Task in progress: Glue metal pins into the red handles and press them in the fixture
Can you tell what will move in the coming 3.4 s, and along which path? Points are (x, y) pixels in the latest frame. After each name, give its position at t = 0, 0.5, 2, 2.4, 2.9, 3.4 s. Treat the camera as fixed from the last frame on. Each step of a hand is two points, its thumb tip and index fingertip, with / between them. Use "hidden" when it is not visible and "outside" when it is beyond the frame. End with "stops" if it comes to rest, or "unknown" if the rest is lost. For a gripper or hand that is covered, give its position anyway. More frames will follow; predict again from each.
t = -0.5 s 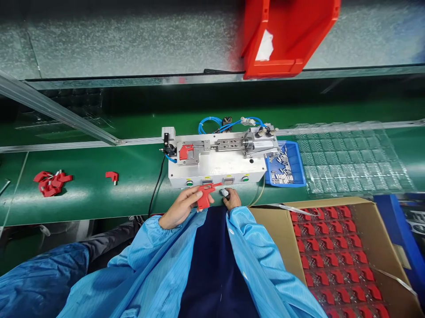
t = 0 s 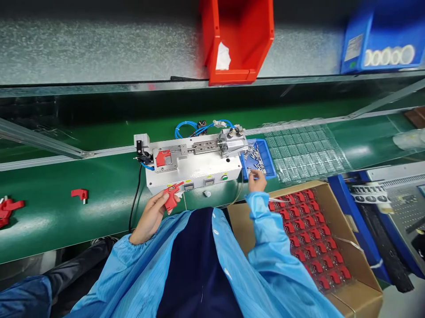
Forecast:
red handle: (161, 157) (161, 157) (161, 154) (169, 139) (197, 163) (197, 163)
red handle: (171, 198) (163, 195) (150, 183) (148, 171) (163, 151) (162, 152)
metal pin: hidden hidden (176, 148) (185, 139) (211, 163) (211, 164)
left hand: (171, 192)/(178, 193) (161, 191)/(165, 189) (153, 179)/(161, 181) (156, 171)/(155, 166) (166, 158)/(168, 151) (166, 161)/(170, 154)
right hand: (248, 174)/(246, 171) (247, 156)/(249, 157) (174, 151)/(170, 150) (177, 142)/(174, 141) (208, 163)/(206, 160) (229, 175)/(229, 174)

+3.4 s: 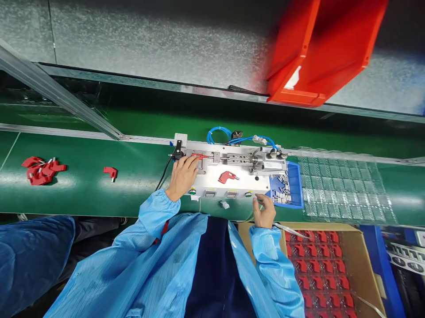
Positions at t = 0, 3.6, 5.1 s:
red handle: hidden (310, 271) (207, 215)
small white glue bottle: (224, 204) (224, 204) (247, 217)
left hand: (196, 166)/(200, 159) (207, 229)/(200, 233) (212, 213)/(209, 215)
right hand: (255, 197)/(253, 195) (307, 269)/(303, 266) (243, 214)/(242, 207)

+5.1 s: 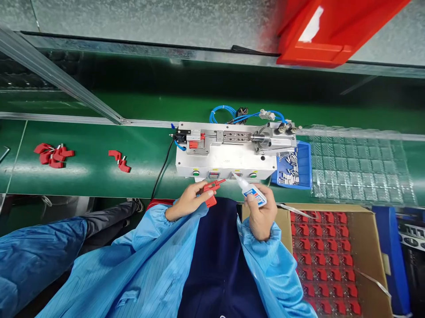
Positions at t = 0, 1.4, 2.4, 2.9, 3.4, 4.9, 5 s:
red handle: (211, 193) (211, 193) (203, 191) (197, 185) (201, 179) (183, 166) (184, 165)
small white glue bottle: (252, 193) (251, 194) (225, 190) (226, 183) stops
left hand: (216, 190)/(213, 193) (216, 189)/(214, 194) (213, 190)/(209, 191) (208, 182)/(205, 181) (211, 172)/(205, 176) (184, 165)/(181, 160) (185, 165)/(182, 159)
right hand: (248, 191)/(247, 184) (244, 188)/(243, 188) (222, 191)/(222, 186) (275, 186)/(272, 182) (296, 161)/(300, 169) (203, 138)/(199, 137) (203, 136)/(199, 137)

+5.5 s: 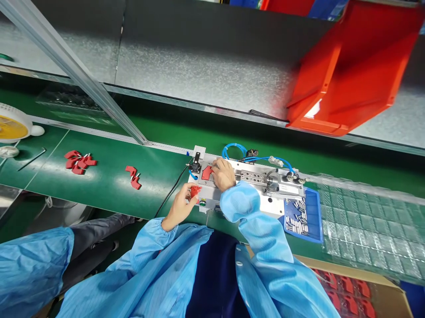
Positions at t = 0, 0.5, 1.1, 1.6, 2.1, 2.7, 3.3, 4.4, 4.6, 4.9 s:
red handle: (207, 172) (231, 184) (238, 198) (236, 198) (236, 198) (238, 200) (159, 186) (152, 178) stops
red handle: (195, 193) (209, 174) (209, 173) (206, 177) stops
metal pin: hidden hidden (248, 201) (247, 202) (247, 202) (244, 205) (166, 182) (159, 175) stops
left hand: (197, 195)/(196, 187) (206, 178)/(208, 169) (205, 181)/(207, 180) (196, 206)/(193, 210) (201, 206)/(196, 210) (232, 205)/(239, 201) (159, 189)/(159, 184) (162, 194)/(161, 187) stops
right hand: (211, 171)/(206, 170) (235, 185)/(232, 182) (247, 200)/(246, 197) (256, 220)/(257, 218) (259, 219)/(262, 215) (262, 220)/(262, 210) (261, 214)/(263, 206) (262, 216)/(262, 207) (261, 218)/(260, 208) (261, 220)/(260, 209)

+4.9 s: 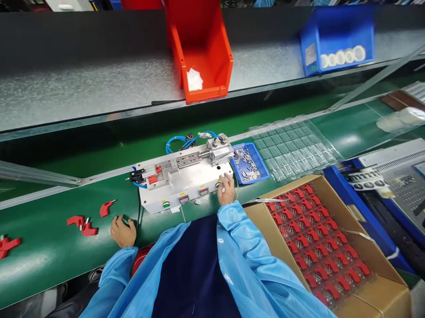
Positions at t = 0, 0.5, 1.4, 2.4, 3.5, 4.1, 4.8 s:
right hand: (222, 183)/(218, 175) (231, 182)/(226, 177) (245, 173)/(245, 168) (239, 170)/(238, 168) stops

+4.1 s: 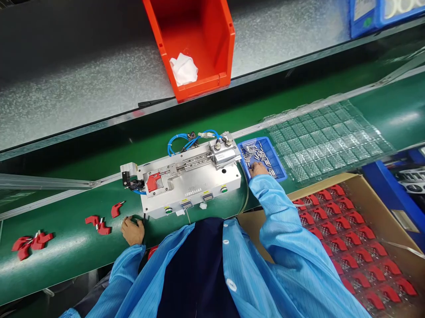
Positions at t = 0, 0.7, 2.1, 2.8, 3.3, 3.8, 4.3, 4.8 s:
red handle: (153, 181) (153, 181) (153, 181) (153, 181) (153, 181) (153, 181) (158, 172) (158, 171)
metal pin: hidden hidden hidden (209, 205) (183, 216) (166, 168) stops
left hand: (138, 219)/(131, 215) (138, 220)/(131, 215) (139, 220)/(135, 217) (150, 214)/(153, 211) (181, 216)/(185, 214) (161, 193)/(165, 189) (155, 174)/(160, 173) (154, 176)/(160, 173)
right hand: (249, 169)/(249, 167) (248, 168)/(249, 167) (250, 166)/(251, 165) (211, 207)/(212, 201) (178, 219)/(183, 216) (167, 168)/(164, 167) (170, 167)/(166, 167) (173, 171)/(166, 166)

